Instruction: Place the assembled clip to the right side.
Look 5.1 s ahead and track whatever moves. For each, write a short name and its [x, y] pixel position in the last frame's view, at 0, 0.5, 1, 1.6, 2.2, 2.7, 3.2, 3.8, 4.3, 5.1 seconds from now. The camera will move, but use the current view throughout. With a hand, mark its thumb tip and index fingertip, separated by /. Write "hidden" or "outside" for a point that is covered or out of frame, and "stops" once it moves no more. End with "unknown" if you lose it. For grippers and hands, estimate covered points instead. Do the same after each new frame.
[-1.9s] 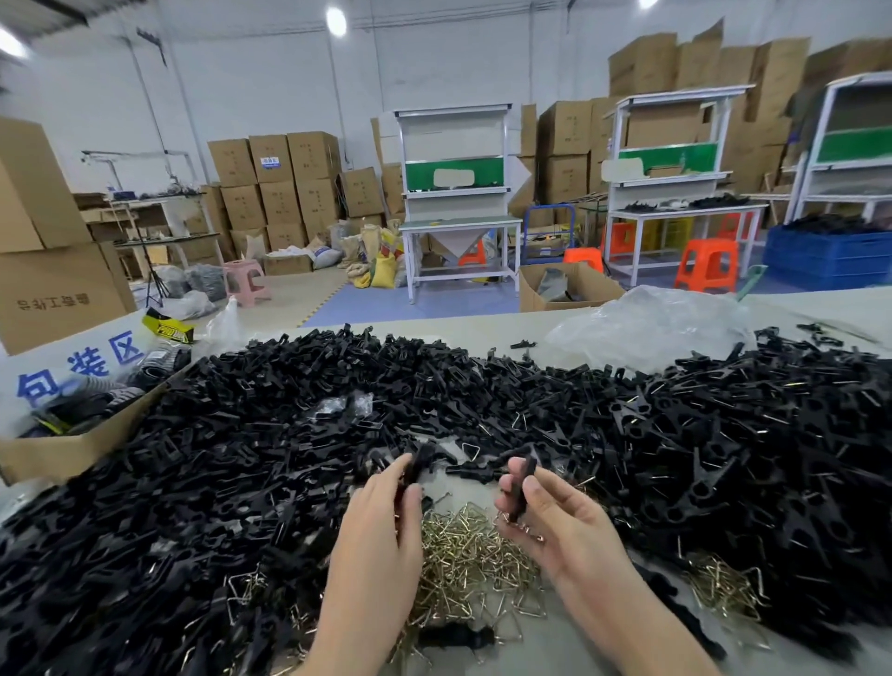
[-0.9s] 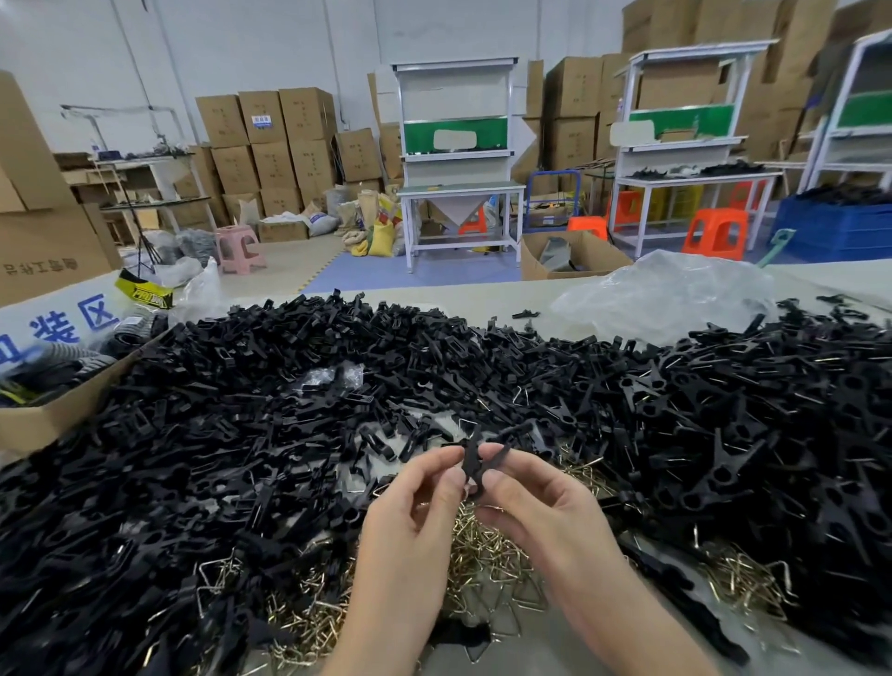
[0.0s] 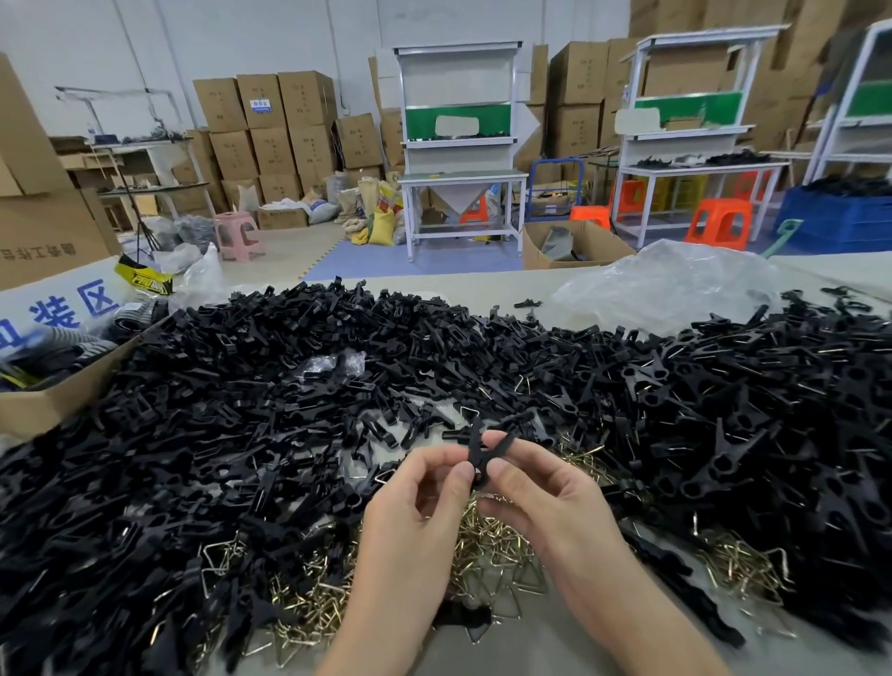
black plastic clip half: [495, 453] [500, 453] [519, 447] [501, 452] [480, 465] [471, 471] [445, 527] [423, 504] [432, 489] hidden
black plastic clip half: [475, 450] [488, 454] [509, 447] [491, 458] [472, 478] [464, 485] hidden hidden hidden hidden
left hand: [469, 467]/[482, 452] [479, 482]/[471, 435] [456, 506]/[456, 496] [435, 472]/[448, 471] [431, 457]/[442, 463] [438, 457]/[446, 473] [470, 504]/[473, 494] [475, 479]/[476, 525] [477, 477]/[484, 508] [263, 512]/[248, 477]
right hand: [493, 470]/[480, 436] [488, 465]/[464, 451] [503, 460]/[501, 440] [484, 473]/[487, 438] [469, 490]/[469, 450] [462, 497]/[461, 450] [464, 512]/[423, 482] [418, 564]/[429, 446] [451, 506]/[436, 469] [470, 517]/[454, 480]

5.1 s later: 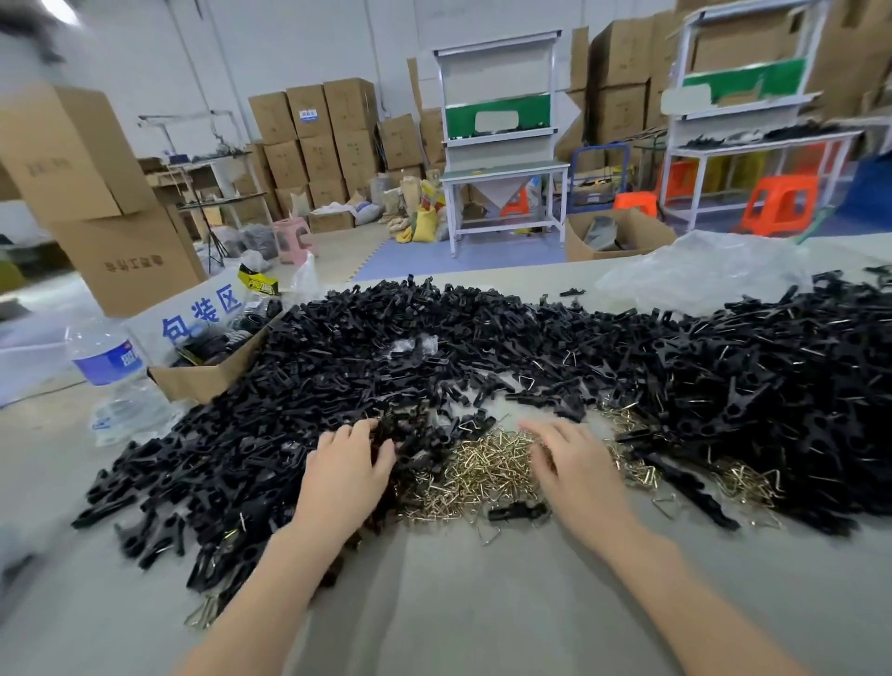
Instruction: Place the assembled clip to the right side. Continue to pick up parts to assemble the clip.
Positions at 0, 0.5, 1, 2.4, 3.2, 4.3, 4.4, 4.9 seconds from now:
black plastic clip half: hidden hidden hidden [391, 371] [534, 394] [515, 411] stops
left hand: [387, 439]/[371, 418] [398, 381]/[391, 391] [443, 384]/[426, 368] [399, 364]/[391, 356] [510, 421]/[509, 372] [498, 417]/[507, 396] stops
right hand: [534, 444]/[519, 422] [548, 439]/[532, 415] [550, 440]/[532, 418] [542, 437]/[526, 416] [537, 397]/[525, 386] [514, 410]/[503, 395] stops

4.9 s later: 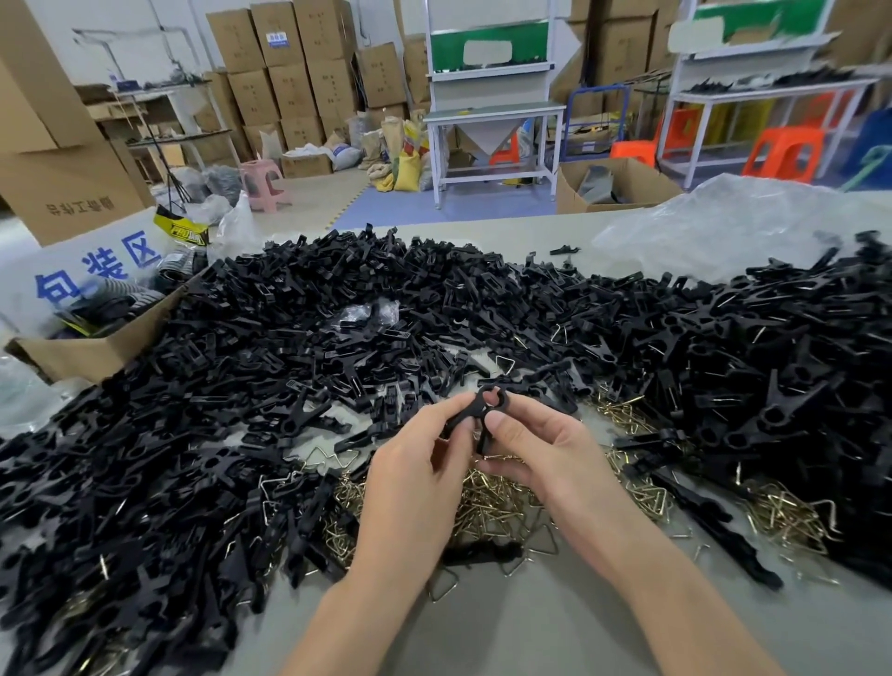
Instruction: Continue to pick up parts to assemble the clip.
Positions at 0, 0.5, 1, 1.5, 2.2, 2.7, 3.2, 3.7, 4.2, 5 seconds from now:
black plastic clip half: [488, 421] [491, 421] [496, 422] [526, 388] [501, 403] [511, 398] [503, 404] [503, 401] [493, 411] [486, 429]
black plastic clip half: [470, 410] [469, 408] [482, 412] [518, 379] [493, 391] [503, 385] [495, 391] [495, 390] [488, 400] [469, 416]
brass wire spring: hidden hidden hidden hidden [471, 420] [482, 418] [464, 415] [462, 423] [454, 410] hidden
left hand: [465, 426]/[478, 398] [467, 423]/[475, 392] [472, 424]/[494, 402] [499, 475]/[484, 456] [458, 411]/[476, 405] [490, 436]/[513, 400] [453, 412]/[469, 404] [453, 415]/[463, 411] [443, 405]/[443, 413] [488, 421]/[495, 428]
right hand: [486, 420]/[470, 399] [487, 419]/[472, 394] [495, 424]/[488, 382] [531, 397]/[537, 373] [509, 412]/[500, 386] [524, 403]/[511, 379] [509, 406]/[500, 385] [511, 406]/[503, 384] [498, 414]/[500, 389] [489, 432]/[472, 405]

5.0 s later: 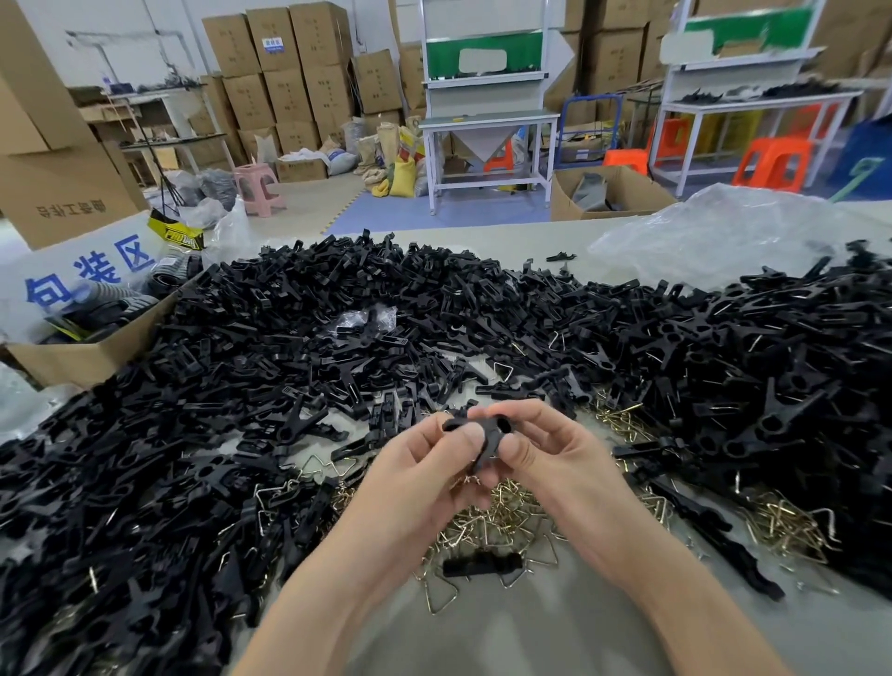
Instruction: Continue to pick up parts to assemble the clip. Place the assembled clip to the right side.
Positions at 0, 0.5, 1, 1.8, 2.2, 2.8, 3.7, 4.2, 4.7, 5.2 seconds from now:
black plastic clip half: [486, 438] [471, 455] [460, 455] hidden hidden hidden hidden hidden hidden hidden
black plastic clip half: hidden hidden hidden hidden [399, 432] [448, 390] [524, 399] [501, 409] [488, 419] [490, 415]
left hand: [489, 430]/[496, 437] [482, 413]/[476, 487] [464, 419]/[483, 478] [456, 403]/[473, 402] [416, 430]/[393, 403] [445, 418]/[436, 388] [464, 416]/[473, 406] [471, 436]/[466, 378] [470, 424]/[498, 402] [466, 422]/[487, 401]
right hand: [490, 441]/[473, 414] [471, 446]/[438, 454] [463, 461]/[436, 433] [658, 348]/[613, 344] [544, 402]/[524, 383] [512, 405]/[502, 375] [516, 424]/[508, 378] [489, 432]/[482, 387] [480, 443]/[467, 395] [481, 440]/[468, 399]

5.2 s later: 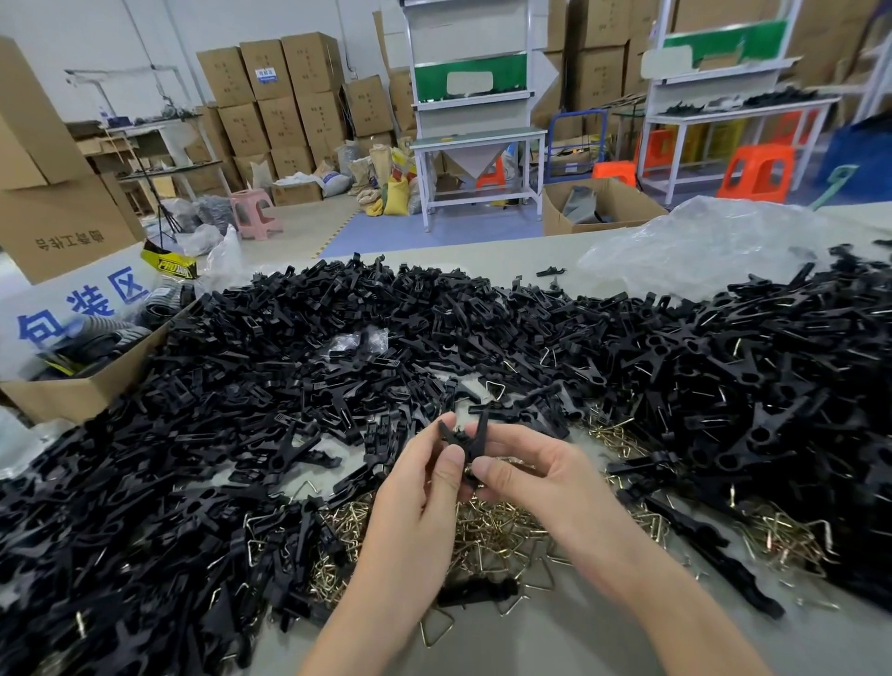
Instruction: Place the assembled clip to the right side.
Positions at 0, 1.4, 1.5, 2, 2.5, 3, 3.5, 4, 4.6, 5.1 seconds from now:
black plastic clip half: [479, 438] [515, 410] [517, 410] [499, 419] [482, 459] [478, 466] [480, 468] [478, 464] [440, 484] [448, 488]
black plastic clip half: [454, 440] [508, 406] [510, 407] [492, 419] [472, 452] [467, 458] [469, 458] [470, 452] hidden hidden
brass wire spring: hidden hidden hidden [428, 431] [461, 465] [462, 469] [463, 472] hidden hidden hidden
left hand: [456, 446]/[476, 424] [485, 496]/[480, 480] [470, 480]/[476, 484] [430, 442]/[422, 411] [459, 459]/[450, 414] [464, 459]/[461, 434] [448, 462]/[464, 431] [474, 454]/[480, 440] [498, 477]/[510, 457] [476, 449]/[486, 464]
right hand: [471, 464]/[458, 423] [507, 433]/[511, 402] [508, 433]/[511, 404] [490, 453]/[493, 408] [484, 477]/[468, 441] [486, 474]/[464, 446] [489, 475]/[464, 448] [483, 479]/[467, 440] [458, 500]/[432, 470] [454, 501]/[436, 422]

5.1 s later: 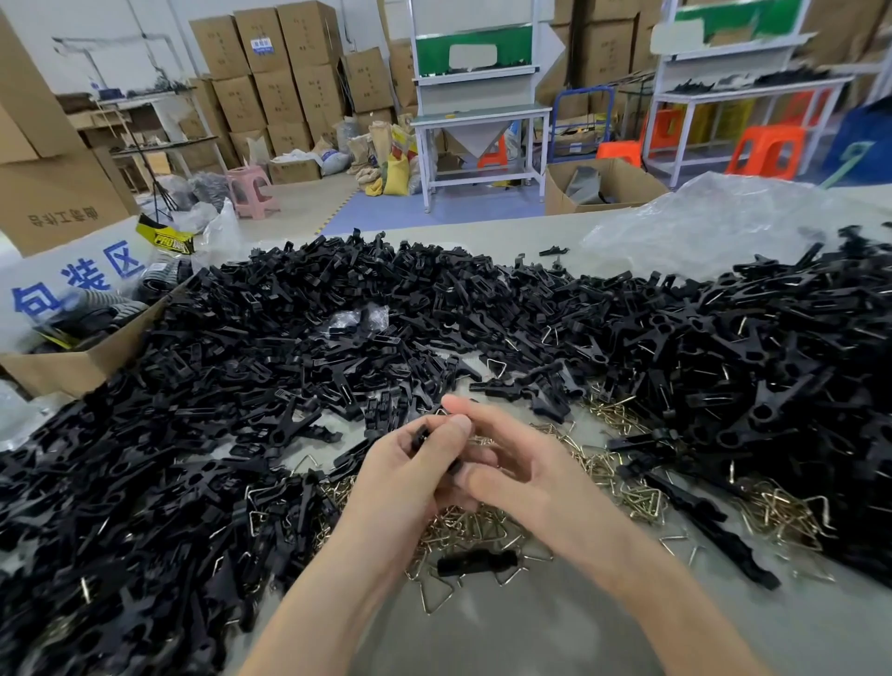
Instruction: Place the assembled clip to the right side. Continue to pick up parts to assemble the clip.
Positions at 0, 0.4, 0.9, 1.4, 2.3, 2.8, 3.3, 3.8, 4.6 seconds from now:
black plastic clip half: [449, 460] [489, 409] hidden hidden hidden hidden hidden hidden hidden
black plastic clip half: hidden hidden hidden hidden [489, 448] [492, 400] [513, 400] [503, 420] [484, 441]
black plastic clip half: hidden hidden hidden hidden hidden hidden [404, 408] [397, 407] [471, 424]
left hand: [477, 422]/[487, 437] [479, 416]/[486, 401] [468, 468]/[436, 424] [459, 459]/[461, 454] [404, 422]/[413, 410] [390, 430]/[393, 432] [398, 415]/[412, 393] [386, 394]/[406, 388] [468, 431]/[477, 413]
right hand: [455, 473]/[438, 395] [473, 431]/[470, 399] [542, 403]/[528, 381] [472, 476]/[465, 452] [481, 453]/[473, 422] [507, 418]/[495, 398] [497, 423]/[496, 387] [495, 416]/[476, 401] [471, 446]/[466, 398]

